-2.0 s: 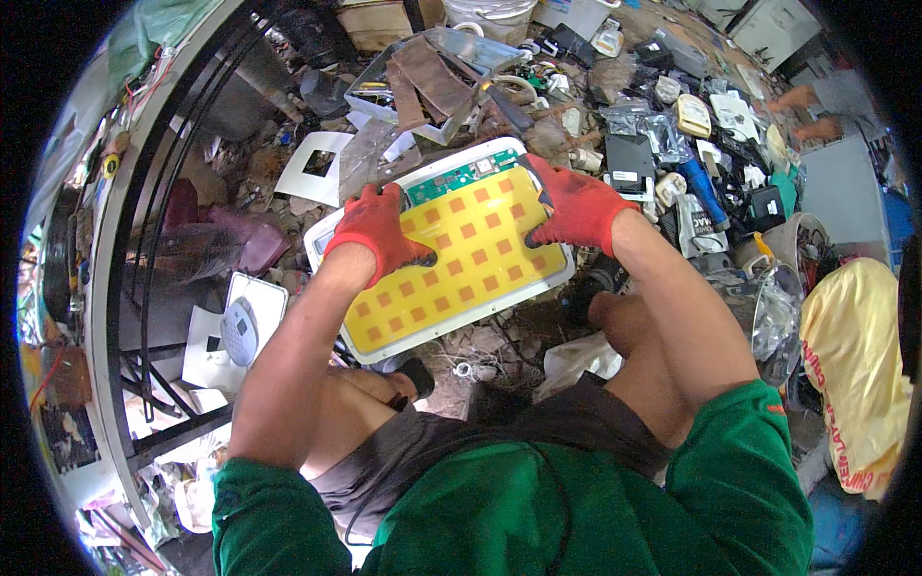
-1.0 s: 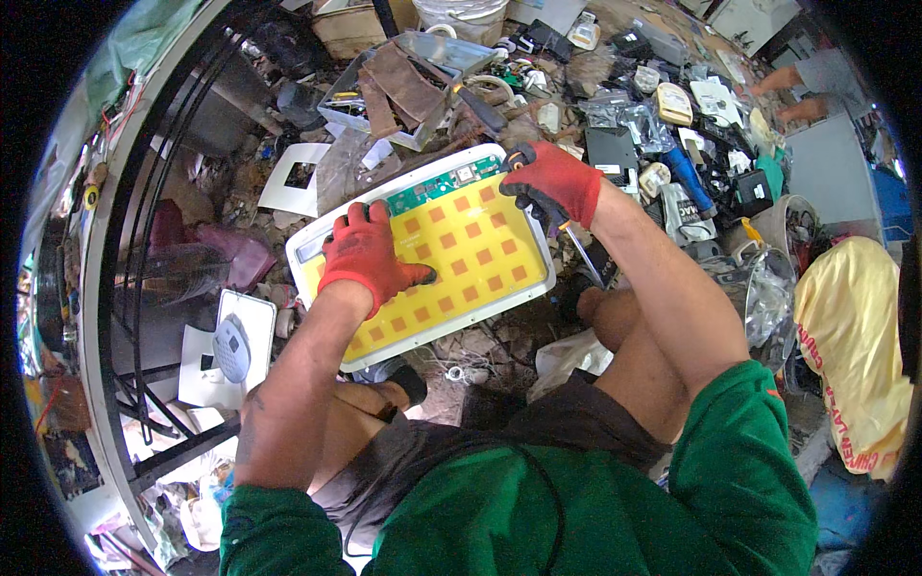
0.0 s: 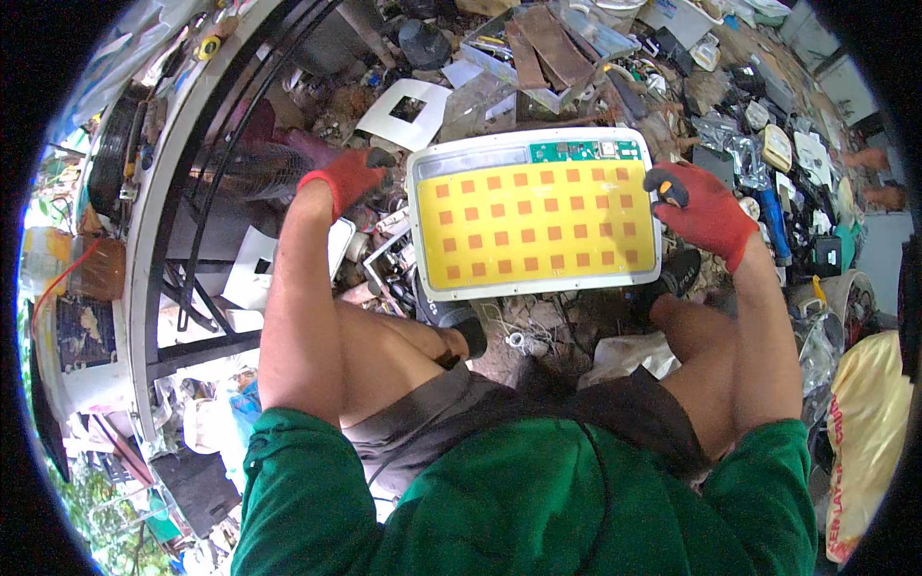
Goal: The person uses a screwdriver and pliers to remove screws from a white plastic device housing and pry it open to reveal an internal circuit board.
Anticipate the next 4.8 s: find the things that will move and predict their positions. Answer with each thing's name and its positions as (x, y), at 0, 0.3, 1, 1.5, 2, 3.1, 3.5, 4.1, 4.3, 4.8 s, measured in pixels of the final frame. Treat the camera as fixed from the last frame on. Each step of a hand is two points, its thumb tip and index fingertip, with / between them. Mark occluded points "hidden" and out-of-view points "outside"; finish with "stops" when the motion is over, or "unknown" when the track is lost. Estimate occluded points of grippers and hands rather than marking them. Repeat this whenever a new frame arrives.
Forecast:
white plastic housing with yellow antenna panel: (533, 215) (537, 215) (521, 197) (510, 169) (539, 150) (533, 98) (509, 133) (530, 121) (529, 138) (513, 130)
white finned casing with green circuit board: hidden hidden (554, 250) (513, 214) (544, 188) (520, 143) (489, 172) (517, 154) (509, 165) (491, 160)
orange and black screwdriver: (666, 189) (633, 246) (638, 212) (690, 203) (702, 160) (685, 106) (655, 164) (632, 168) (598, 197) (627, 218)
left hand: (369, 173)/(377, 154) (398, 186)/(385, 165) (392, 158)/(397, 149) (395, 158)/(405, 168) (423, 127)/(442, 157) (384, 80)/(387, 79) (362, 81)/(331, 70) (563, 176)/(522, 110) (531, 187)/(505, 124) (546, 215)/(543, 167)
right hand: (657, 212)/(657, 187) (641, 285)/(634, 234) (646, 245)/(632, 219) (677, 229)/(672, 177) (686, 184)/(686, 134) (654, 114)/(665, 93) (629, 175)/(649, 143) (607, 174)/(628, 143) (582, 199)/(604, 166) (602, 231)/(621, 205)

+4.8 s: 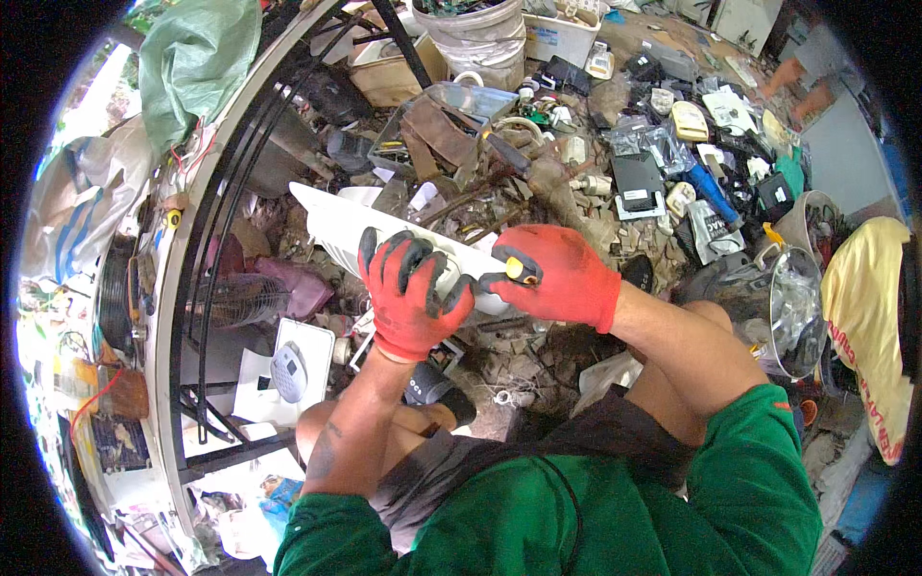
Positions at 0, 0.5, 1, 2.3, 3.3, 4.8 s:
white plastic housing with yellow antenna panel: (406, 233) (414, 232) (410, 243) (446, 218) (437, 210) (483, 293)
white finned casing with green circuit board: (396, 262) (395, 260) (397, 286) (422, 271) (412, 276) (378, 319)
orange and black screwdriver: (516, 269) (538, 223) (521, 269) (616, 390) (359, 175) (498, 315)
left hand: (460, 287)/(435, 255) (458, 280)/(431, 243) (310, 228)/(311, 227) (348, 203)/(326, 197) (351, 212)/(333, 202) (288, 289)/(293, 278)
right hand: (497, 288)/(509, 260) (514, 248)/(511, 228) (503, 295)/(500, 267) (604, 338)/(592, 345) (434, 198)/(370, 135) (475, 319)/(468, 319)

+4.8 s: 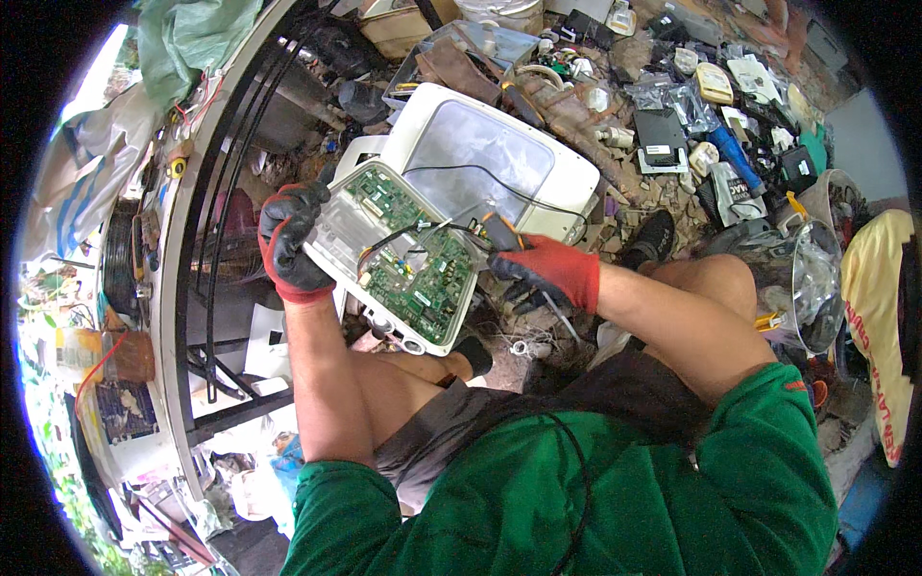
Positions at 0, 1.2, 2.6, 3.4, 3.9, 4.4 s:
white finned casing with green circuit board: (393, 256) (402, 235) (466, 160) (468, 161) (467, 164) (474, 173)
orange and black screwdriver: (519, 256) (479, 310) (560, 153) (590, 134) (435, 36) (444, 67)
left hand: (298, 227)/(303, 215) (343, 180)/(341, 150) (399, 162)/(376, 124) (401, 169)/(381, 133) (416, 163)/(400, 126) (417, 161)/(405, 140)
right hand: (495, 259)/(487, 260) (461, 310)/(457, 314) (539, 177)/(544, 175) (580, 107)/(573, 98) (440, 38)/outside (455, 75)/(442, 18)

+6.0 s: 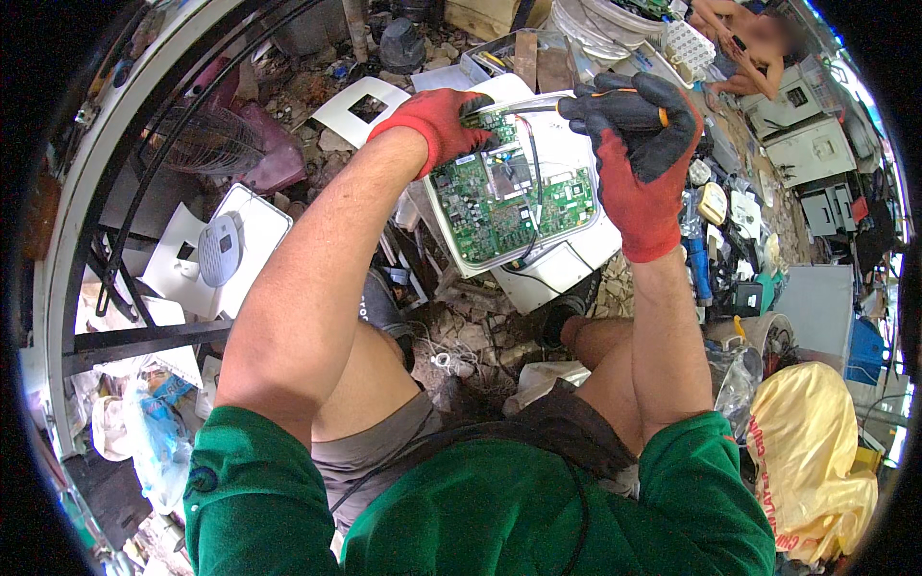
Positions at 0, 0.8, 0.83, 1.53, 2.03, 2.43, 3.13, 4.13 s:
white finned casing with green circuit board: (511, 187) (520, 194) (521, 197) (522, 213) (524, 212) (524, 212) (527, 213) (520, 208)
orange and black screwdriver: (591, 107) (601, 121) (602, 124) (577, 126) (590, 122) (599, 125) (614, 130) (613, 125)
left hand: (487, 140)/(481, 111) (498, 147)/(495, 126) (499, 149)/(495, 128) (485, 155)/(487, 137) (481, 149)/(492, 137) (485, 157)/(499, 143) (481, 166)/(496, 149) (466, 159)/(453, 129)
right hand: (607, 126)/(648, 83) (631, 126)/(658, 104) (637, 127)/(663, 108) (584, 122)/(627, 105) (606, 93)/(637, 109) (617, 106)/(637, 98) (661, 122)/(658, 114) (625, 132)/(632, 117)

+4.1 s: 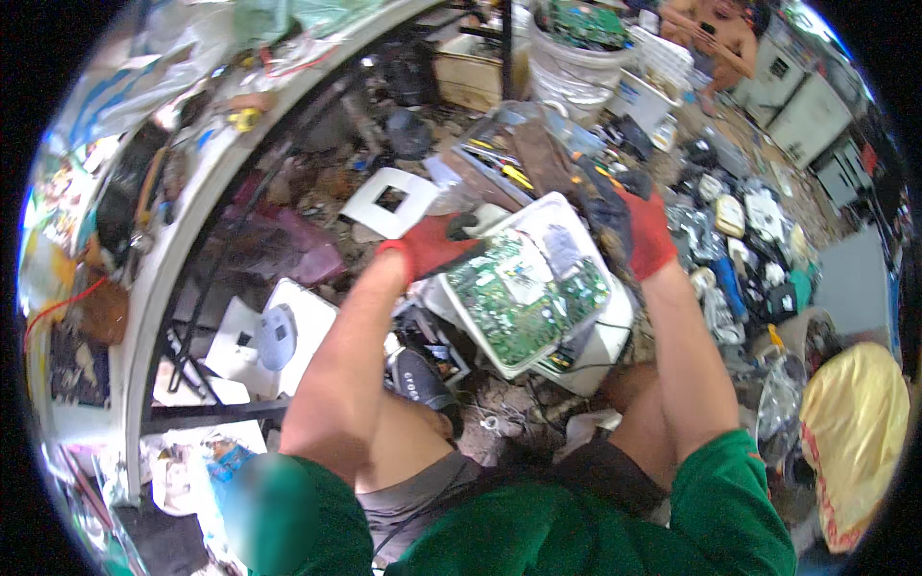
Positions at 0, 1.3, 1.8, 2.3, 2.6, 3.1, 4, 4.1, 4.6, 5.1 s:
orange and black screwdriver: (605, 180) (283, 69) (276, 64) stops
yellow and black screwdriver: (245, 115) (245, 115) (241, 98) (585, 192) (577, 219) (572, 215) (570, 213) (569, 214) (513, 226) (533, 200)
left hand: (476, 247)/(463, 219) (495, 241)/(483, 206) (495, 234)/(480, 200) (448, 233)/(463, 209) (491, 247)/(488, 202) (494, 253)/(498, 217) (495, 257)/(500, 217) (496, 256)/(502, 219) stops
right hand: (611, 188)/(616, 170) (264, 98)/(251, 66) (259, 94)/(217, 89) (617, 186)/(605, 159) (599, 221)/(592, 191) (603, 213)/(590, 188) (603, 207)/(587, 187) (602, 208)/(587, 187) (511, 246)/(519, 194) (529, 207)/(531, 162)

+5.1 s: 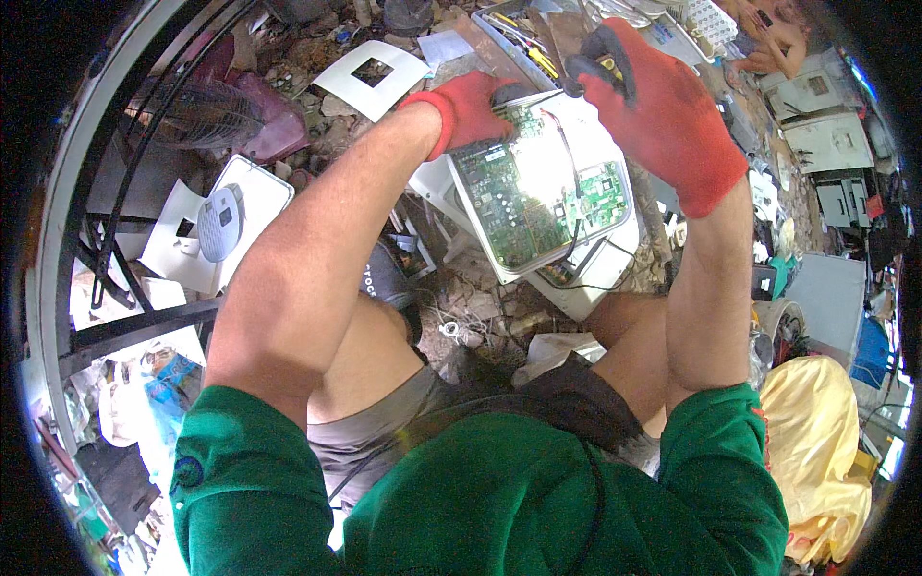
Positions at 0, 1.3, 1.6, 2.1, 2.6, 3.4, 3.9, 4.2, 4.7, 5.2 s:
white finned casing with green circuit board: (539, 181) (540, 180) (541, 182) (548, 186) (541, 187) (558, 184) (550, 184) (541, 185) stops
yellow and black screwdriver: (594, 72) (611, 70) (617, 63) (601, 65) (574, 63) (621, 60) (583, 56) (568, 59) (555, 65) (589, 57)
left hand: (508, 131)/(518, 96) (510, 128)/(526, 88) (510, 130)/(531, 93) (519, 103)/(514, 82) (505, 97)/(510, 84) (528, 94)/(530, 71) (515, 99)/(514, 70) (502, 101)/(497, 79) (508, 107)/(506, 78) (511, 110)/(501, 77)
right hand: (587, 79)/(598, 32) (620, 83)/(607, 31) (621, 85)/(613, 7) (621, 102)/(602, 29) (591, 80)/(587, 10) (640, 88)/(636, 17) (602, 83)/(593, 12) (592, 85)/(582, 12) (567, 103)/(560, 35) (585, 86)/(582, 22)

